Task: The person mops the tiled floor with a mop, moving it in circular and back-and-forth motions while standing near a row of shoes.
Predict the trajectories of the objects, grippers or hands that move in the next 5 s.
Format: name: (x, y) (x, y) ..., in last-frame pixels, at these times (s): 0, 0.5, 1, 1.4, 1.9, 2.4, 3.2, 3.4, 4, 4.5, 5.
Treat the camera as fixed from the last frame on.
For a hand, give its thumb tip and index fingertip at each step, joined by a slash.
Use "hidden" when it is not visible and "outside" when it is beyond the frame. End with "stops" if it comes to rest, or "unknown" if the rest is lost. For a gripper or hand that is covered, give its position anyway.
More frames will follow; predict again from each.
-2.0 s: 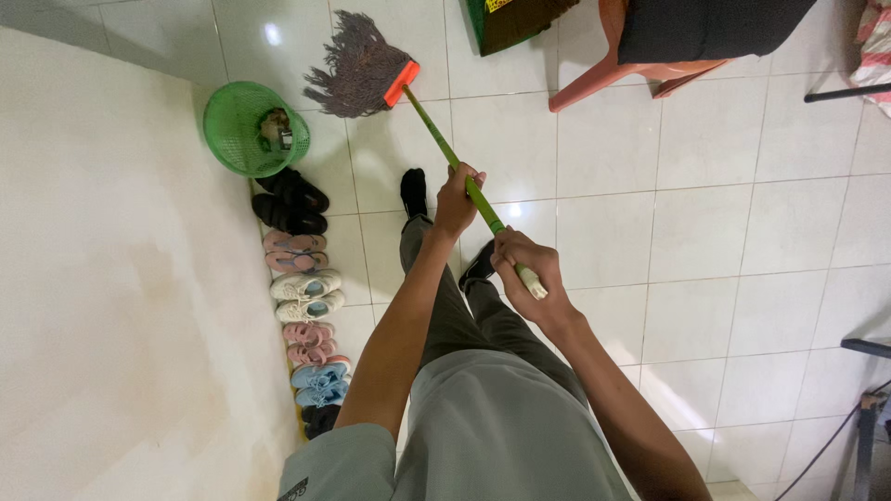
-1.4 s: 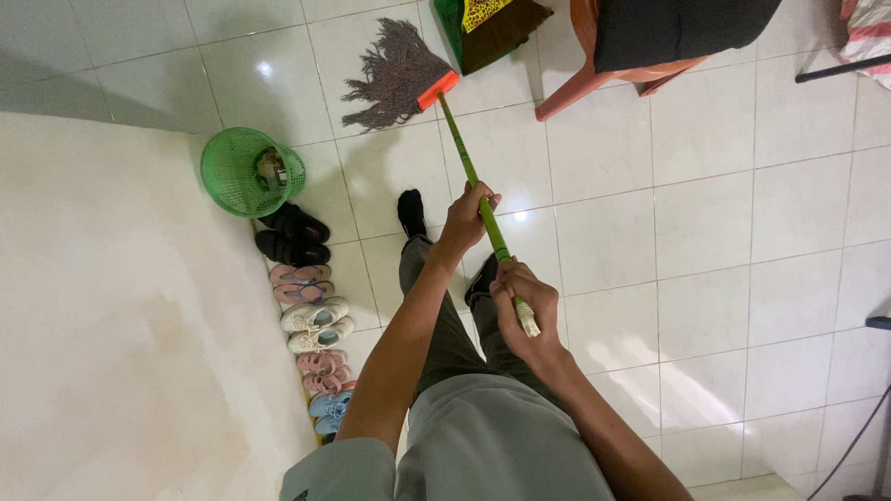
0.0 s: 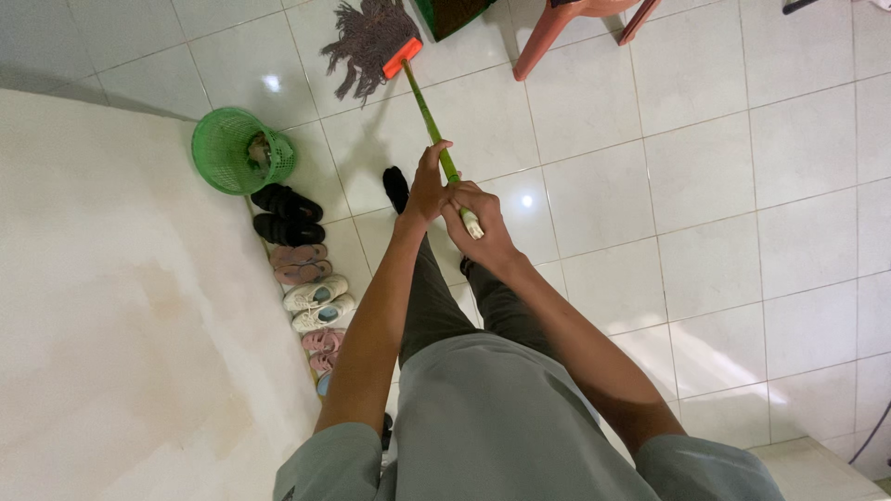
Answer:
string mop with green handle and orange clamp: (425, 111) (449, 169) (448, 223) (451, 298) (448, 364) (443, 338) (457, 252) (466, 230) (526, 186) (493, 207) (430, 257)
left hand: (458, 181)/(451, 145) (471, 234)/(466, 189) (467, 280)/(450, 238) (441, 360)/(446, 340) (482, 441)/(479, 428) (457, 415)/(459, 399) (494, 345)/(500, 348) (515, 311)/(520, 317) (553, 270)/(553, 290) (542, 300)/(544, 321) (498, 340)/(510, 360)
right hand: (446, 205)/(452, 214) (464, 268)/(472, 271) (448, 333)/(462, 340) (454, 373)/(468, 381) (450, 415)/(447, 404) (433, 402)/(428, 392) (454, 283)/(467, 280) (463, 263)/(478, 261) (492, 218)/(510, 225) (470, 241)/(491, 243) (430, 294)/(452, 290)

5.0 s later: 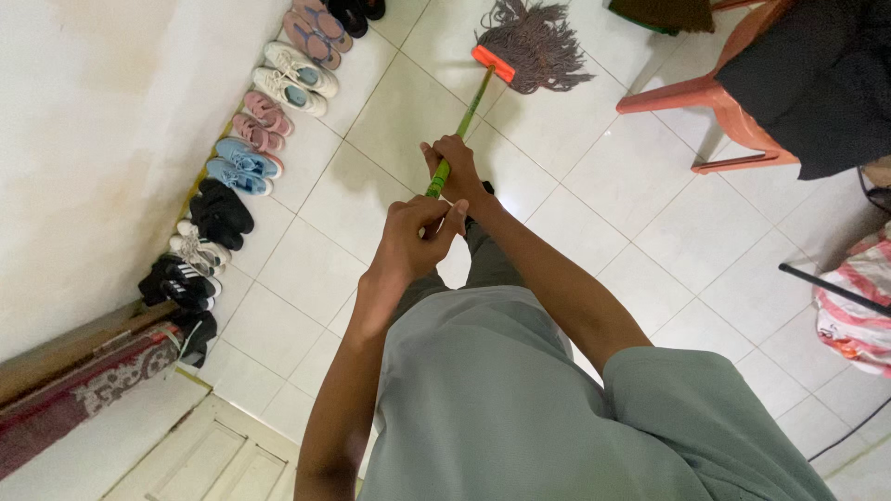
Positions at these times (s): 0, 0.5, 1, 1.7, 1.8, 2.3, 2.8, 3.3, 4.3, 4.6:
string mop with green handle and orange clamp: (472, 109) (415, 137) (387, 210) (382, 264) (382, 259) (387, 171) (406, 81) outside outside outside
left hand: (466, 208)/(455, 232) (429, 232)/(425, 258) (394, 303)/(400, 325) (401, 384)/(408, 394) (394, 377)/(403, 388) (412, 297)/(416, 312) (413, 187)/(422, 204) (464, 116)/(465, 138) outside outside
right hand: (423, 147)/(441, 164) (386, 182)/(408, 190) (368, 242)/(394, 243) (391, 292)/(407, 295) (392, 287)/(407, 290) (400, 230)/(413, 234) (403, 150)/(414, 152) (432, 96)/(444, 95) outside outside

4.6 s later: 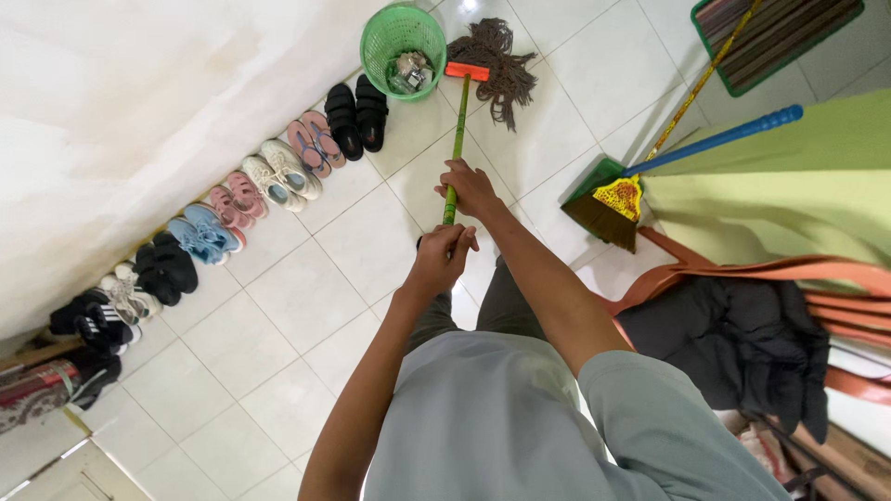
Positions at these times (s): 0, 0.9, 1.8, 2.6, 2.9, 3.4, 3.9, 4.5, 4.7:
string mop with green handle and orange clamp: (461, 122) (517, 115) (520, 176) (558, 130) (559, 132) (527, 157) (474, 197) (437, 227) (436, 223)
left hand: (473, 231)/(471, 247) (572, 206)/(570, 227) (546, 221)/(554, 239) (600, 206)/(596, 229) (596, 211)/(593, 234) (543, 217)/(553, 241) (457, 257)/(470, 280) (421, 316)/(424, 338) (413, 310)/(413, 332)
right hand: (437, 189)/(450, 193) (489, 183)/(500, 183) (502, 214)/(495, 205) (527, 168)/(537, 170) (525, 171)/(535, 170) (496, 188)/(512, 191) (450, 220)/(464, 222) (425, 248)/(437, 249) (425, 240)/(436, 243)

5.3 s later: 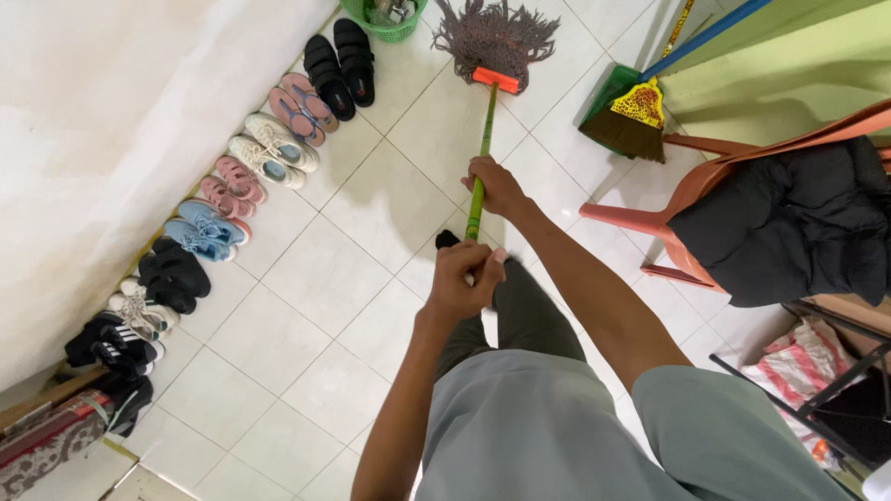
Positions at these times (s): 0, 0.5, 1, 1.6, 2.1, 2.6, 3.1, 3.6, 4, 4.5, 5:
string mop with green handle and orange clamp: (487, 132) (488, 167) (490, 216) (501, 235) (522, 216) (522, 305) (509, 344) (514, 305) (530, 295) (514, 343) (474, 399)
left hand: (503, 253)/(493, 278) (505, 287)/(497, 313) (504, 356)/(495, 378) (503, 362)/(497, 373) (510, 288)/(517, 291) (487, 298)/(484, 274) (516, 341)/(505, 331) (508, 328)/(504, 321) (519, 312)/(515, 306) (514, 348)/(509, 342) (484, 406)/(478, 398)
right hand: (464, 181)/(476, 183) (457, 208)/(473, 211) (459, 249)/(471, 250) (442, 316)/(463, 317) (494, 282)/(506, 294) (514, 347)/(523, 375) (496, 473)/(504, 482) (516, 436)/(502, 448) (554, 426)/(537, 441) (551, 462)/(531, 479) outside

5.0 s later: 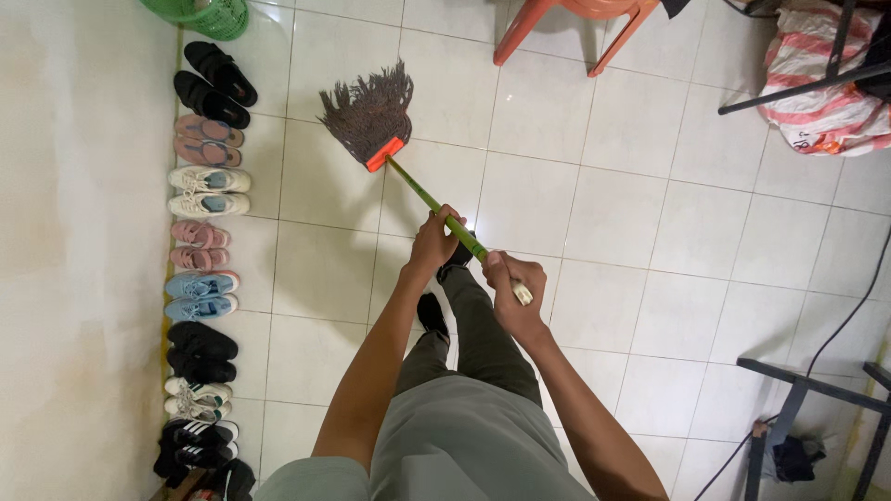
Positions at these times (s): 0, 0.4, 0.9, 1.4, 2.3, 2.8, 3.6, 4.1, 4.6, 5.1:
string mop with green handle and orange clamp: (422, 193) (392, 189) (345, 142) (338, 171) (339, 225) (318, 204) (393, 270) (449, 290) (539, 330) (577, 348)
left hand: (464, 222)/(456, 222) (440, 222)/(431, 226) (392, 172)/(388, 172) (385, 187)/(379, 188) (390, 239)/(387, 236) (370, 226)/(365, 217) (430, 278)/(423, 259) (474, 295)/(470, 277) (540, 331)/(539, 316) (560, 360)/(562, 352)
right hand: (495, 253)/(492, 284) (460, 284)/(462, 306) (407, 217)/(413, 239) (398, 226)/(408, 251) (411, 282)/(423, 308) (377, 285)/(391, 304) (419, 371)/(434, 393) (472, 405)/(484, 428) (559, 443)/(567, 466) (604, 480)/outside

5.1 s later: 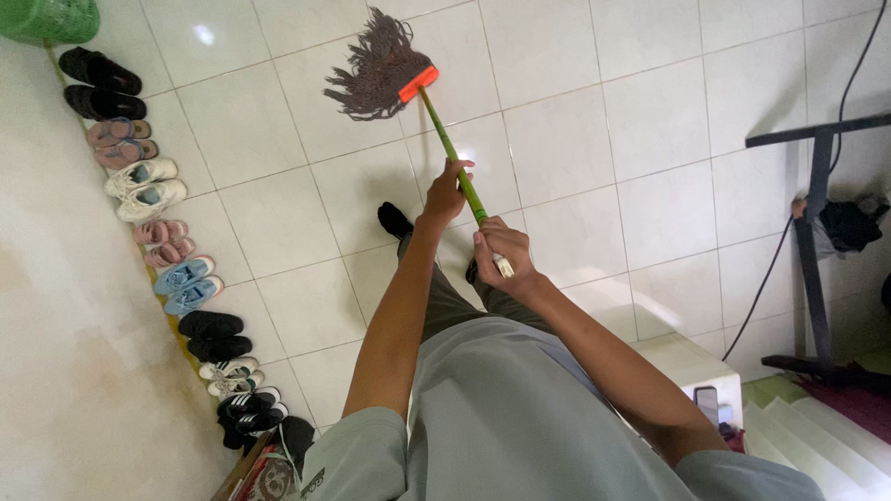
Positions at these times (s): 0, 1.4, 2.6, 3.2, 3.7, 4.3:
string mop with green handle and orange clamp: (441, 134) outside (538, 113) (520, 58) outside outside
left hand: (470, 177)/(470, 168) (438, 53)/(429, 32) (546, 166)/(538, 157) (522, 116)/(520, 108) (512, 60)/(510, 34) outside
right hand: (478, 232)/(490, 257) (432, 71)/(446, 88) (554, 216)/(564, 232) (530, 152)/(535, 172) (519, 82)/(521, 97) (499, 9)/(500, 27)

